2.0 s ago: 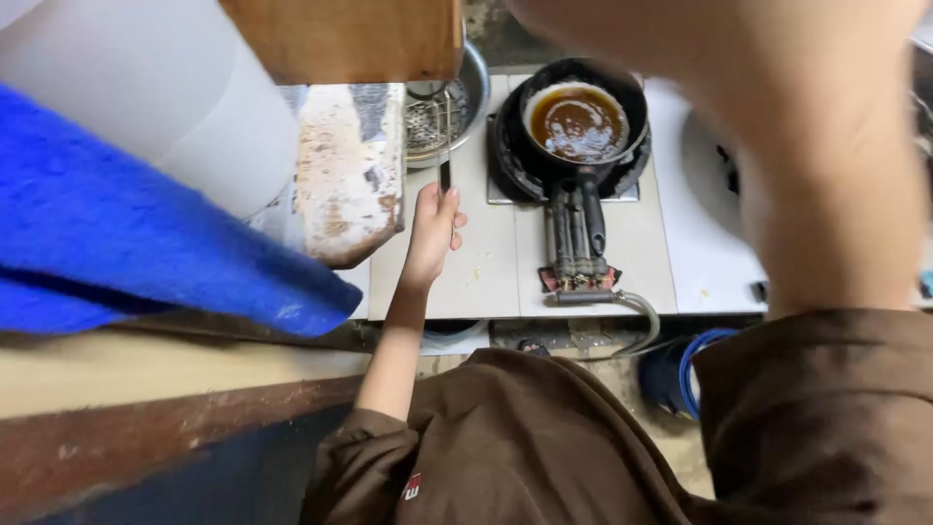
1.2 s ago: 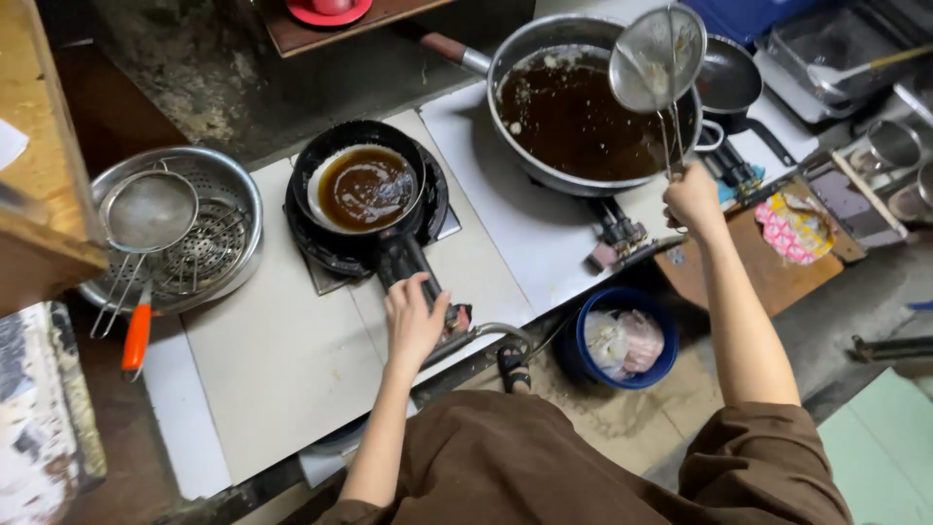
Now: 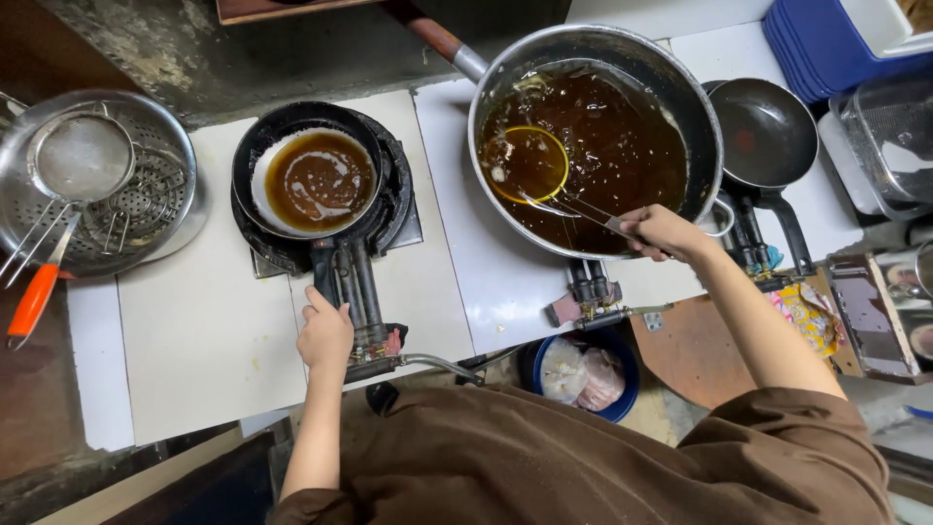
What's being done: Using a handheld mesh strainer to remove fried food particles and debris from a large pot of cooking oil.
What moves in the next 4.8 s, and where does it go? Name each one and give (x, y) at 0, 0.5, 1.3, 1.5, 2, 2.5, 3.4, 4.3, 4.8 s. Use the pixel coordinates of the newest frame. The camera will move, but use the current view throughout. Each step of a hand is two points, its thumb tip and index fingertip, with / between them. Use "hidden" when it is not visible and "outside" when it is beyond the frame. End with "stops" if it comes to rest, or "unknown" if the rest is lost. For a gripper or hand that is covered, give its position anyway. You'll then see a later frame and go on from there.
long-handled fine mesh skimmer: (526, 163) (527, 173) (689, 98) (644, 121) (516, 162) (539, 147) (663, 127) (527, 177) (565, 141)
right hand: (625, 227)/(616, 232) (626, 256)/(613, 253) (750, 212)/(740, 203) (695, 207)/(693, 201) (594, 239)/(585, 238) (602, 254)/(594, 248) (738, 230)/(722, 218) (621, 260)/(611, 254) (641, 249)/(633, 242)

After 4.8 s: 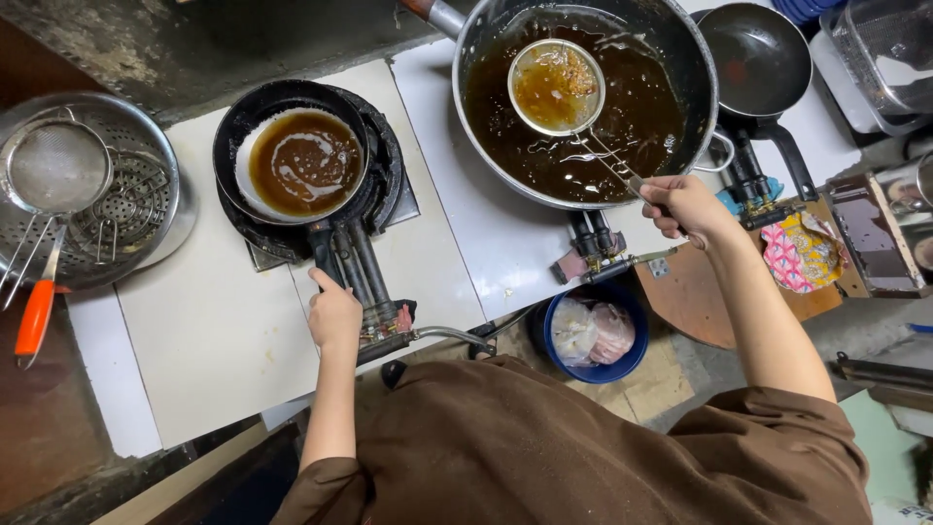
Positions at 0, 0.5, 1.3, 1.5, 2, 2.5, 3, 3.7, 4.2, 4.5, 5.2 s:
long-handled fine mesh skimmer: (555, 88) (664, 58) (544, 147) (528, 146) (544, 117) (569, 99) (571, 77) (559, 85) (536, 89) (536, 79) (251, 57)
mesh sieve with wire loop handle: (57, 168) (57, 168) (57, 168) (57, 168) (57, 168) (57, 168) (57, 168) (57, 168) (66, 148) (110, 174) (139, 190)
left hand: (343, 287)/(310, 273) (343, 288)/(308, 273) (342, 287)/(308, 273) (342, 286)/(309, 273) (343, 285)/(311, 273) (347, 287)/(319, 286) (97, 329)/(77, 323) (90, 219)/(81, 225) (51, 257)/(61, 258) (92, 266)/(105, 262) (153, 278)/(172, 279)
right hand: (644, 190)/(634, 185) (726, 159)/(714, 165) (660, 200)/(646, 200) (645, 210)/(632, 209) (619, 229)/(609, 228) (623, 222)/(617, 222) (628, 209)/(622, 211) (584, 220)/(587, 227) (578, 201)/(577, 186) (574, 191)/(579, 193) (342, 211)/(341, 197)

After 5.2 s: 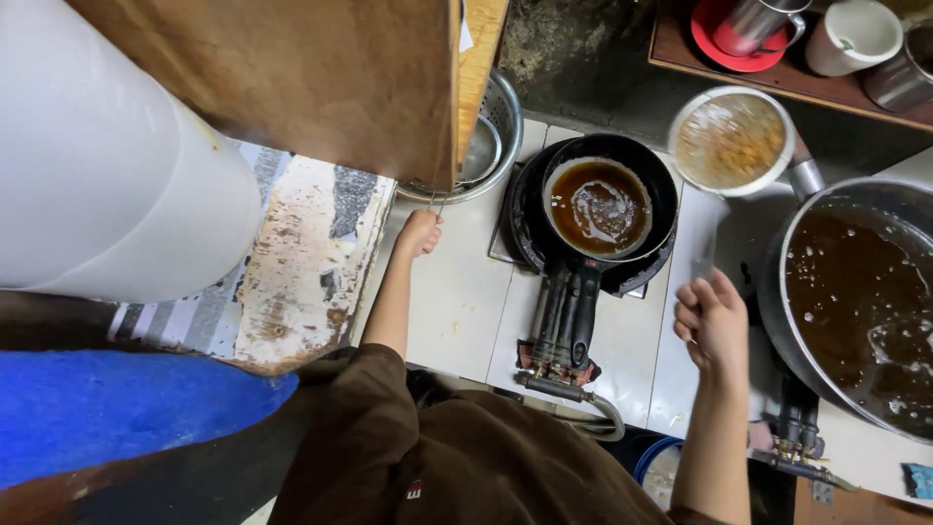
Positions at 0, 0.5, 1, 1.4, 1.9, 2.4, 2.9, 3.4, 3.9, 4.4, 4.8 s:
long-handled fine mesh skimmer: (730, 140) (583, 142) (477, 143) (476, 135) (567, 118) outside outside (832, 271) (894, 275) outside (901, 330)
left hand: (432, 213)/(442, 222) (439, 198)/(449, 216) (443, 200)/(453, 210) (441, 198)/(449, 206) (445, 200)/(452, 212) (433, 207)/(430, 212) (428, 217)/(423, 224) (428, 209)/(428, 216) (425, 218)/(431, 224) stops
right hand: (695, 281)/(697, 269) (520, 214)/(520, 193) (529, 208)/(525, 179) (528, 210)/(524, 181) (601, 227)/(591, 219) outside outside (895, 395)/(877, 377) (916, 411)/(900, 389) outside outside

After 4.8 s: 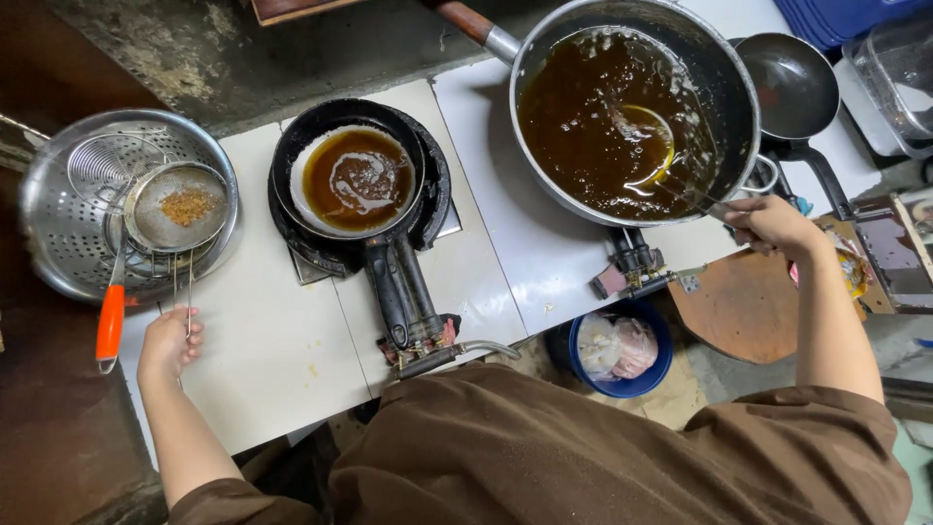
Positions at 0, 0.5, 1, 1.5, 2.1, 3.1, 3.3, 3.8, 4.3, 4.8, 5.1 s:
long-handled fine mesh skimmer: (636, 144) (566, 140) (670, 76) (693, 134) (564, 132) (691, 90) (649, 113) (568, 94) (604, 64) (619, 66) (604, 99)
left hand: (181, 306)/(196, 311) (186, 302)/(200, 309) (187, 308)/(200, 311) (185, 312)/(199, 317) (187, 310)/(201, 317) (191, 303)/(207, 320) (191, 305)/(208, 320) (198, 306)/(214, 319) (201, 305)/(212, 312) (197, 290)/(205, 298) (199, 289)/(201, 299)
right hand: (737, 220)/(719, 209) (676, 226)/(654, 219) (723, 192)/(720, 195) (787, 212)/(774, 201) (653, 220)/(633, 215) (740, 194)/(736, 191) (714, 205)/(707, 198) (619, 181)/(608, 176) (637, 173)/(630, 167) (651, 188)/(636, 191) (636, 215)/(633, 214)

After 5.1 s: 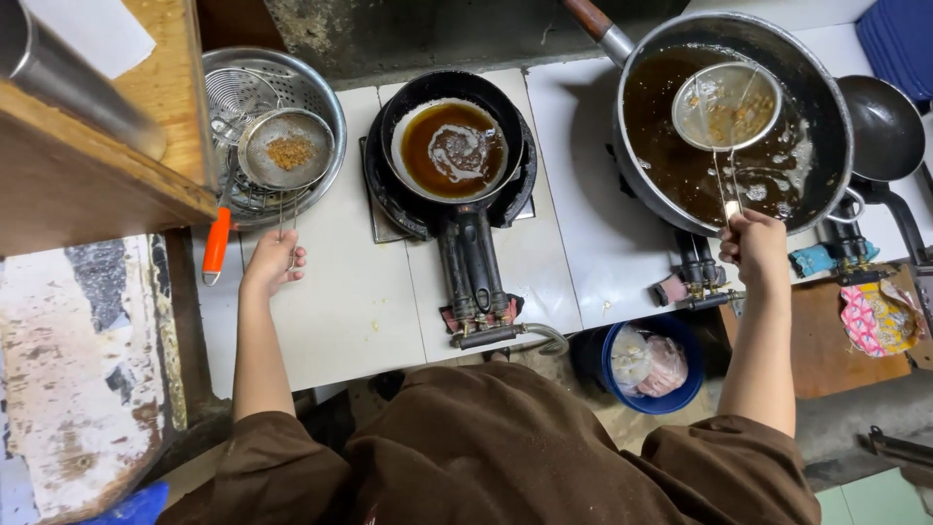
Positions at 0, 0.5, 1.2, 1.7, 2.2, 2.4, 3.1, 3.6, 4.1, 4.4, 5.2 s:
long-handled fine mesh skimmer: (726, 106) (706, 115) (590, 60) (451, 104) (332, 141) (290, 154) (352, 82) (821, 78) (698, 76) (653, 115) (784, 56)
mesh sieve with wire loop handle: (286, 149) (287, 153) (314, 147) (298, 180) (294, 174) (293, 170) (277, 140) stops
left hand: (295, 229)/(294, 239) (303, 227)/(301, 230) (304, 221)/(317, 219) (300, 219)/(316, 213) (299, 203)/(304, 205) (301, 202)/(303, 206) (278, 216)/(288, 223) (349, 221)/(304, 197) (475, 237)/(437, 244) (471, 249)/(438, 248) (483, 248)/(439, 228)
right hand: (735, 222)/(733, 220) (709, 227)/(719, 230) (579, 205)/(587, 196) (371, 211)/(358, 185) (369, 204)/(360, 177) (373, 204)/(364, 177) (445, 180)/(439, 176) (821, 185)/(835, 174) (763, 182)/(751, 152) (749, 192)/(728, 187) (831, 168)/(829, 162)

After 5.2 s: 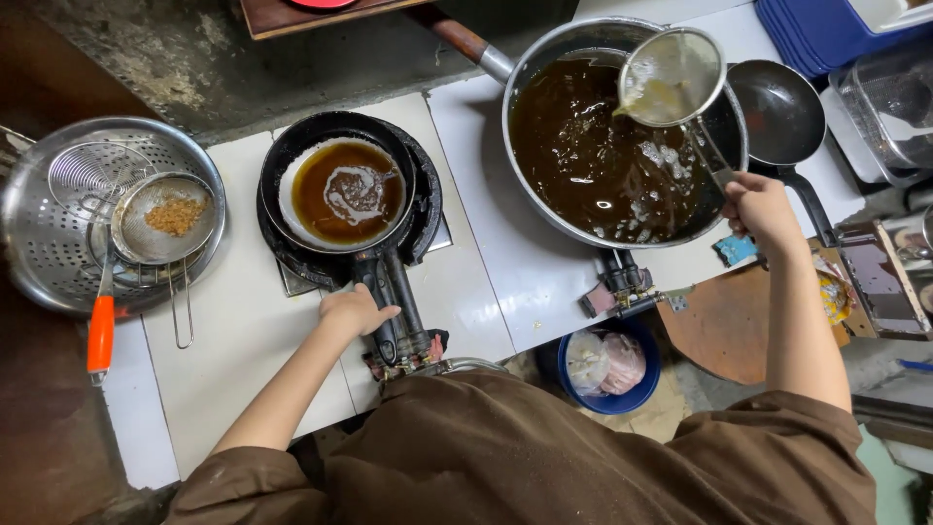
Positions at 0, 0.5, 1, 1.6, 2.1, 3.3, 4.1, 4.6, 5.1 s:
long-handled fine mesh skimmer: (671, 77) (645, 144) (556, 163) (646, 81) (659, 160) (613, 80) (570, 163) (560, 141) (667, 96)
right hand: (731, 187)/(731, 179) (736, 221)/(725, 211) (671, 244)/(652, 237) (722, 203)/(717, 205) (748, 240)/(738, 231) (676, 205)/(664, 196) (655, 241)/(648, 235) (646, 243)/(634, 233) (716, 196)/(711, 189)

